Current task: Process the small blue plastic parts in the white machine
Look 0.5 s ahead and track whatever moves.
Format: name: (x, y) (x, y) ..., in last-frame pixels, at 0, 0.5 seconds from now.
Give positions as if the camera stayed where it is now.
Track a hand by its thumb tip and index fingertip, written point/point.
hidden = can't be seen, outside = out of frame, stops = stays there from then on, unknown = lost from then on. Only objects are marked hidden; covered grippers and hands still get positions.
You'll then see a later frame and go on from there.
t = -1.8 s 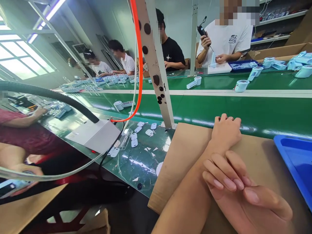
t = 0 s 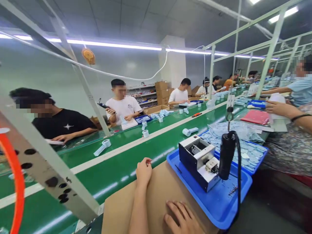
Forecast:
right hand: (166, 220)/(168, 214) (161, 213)/(165, 208)

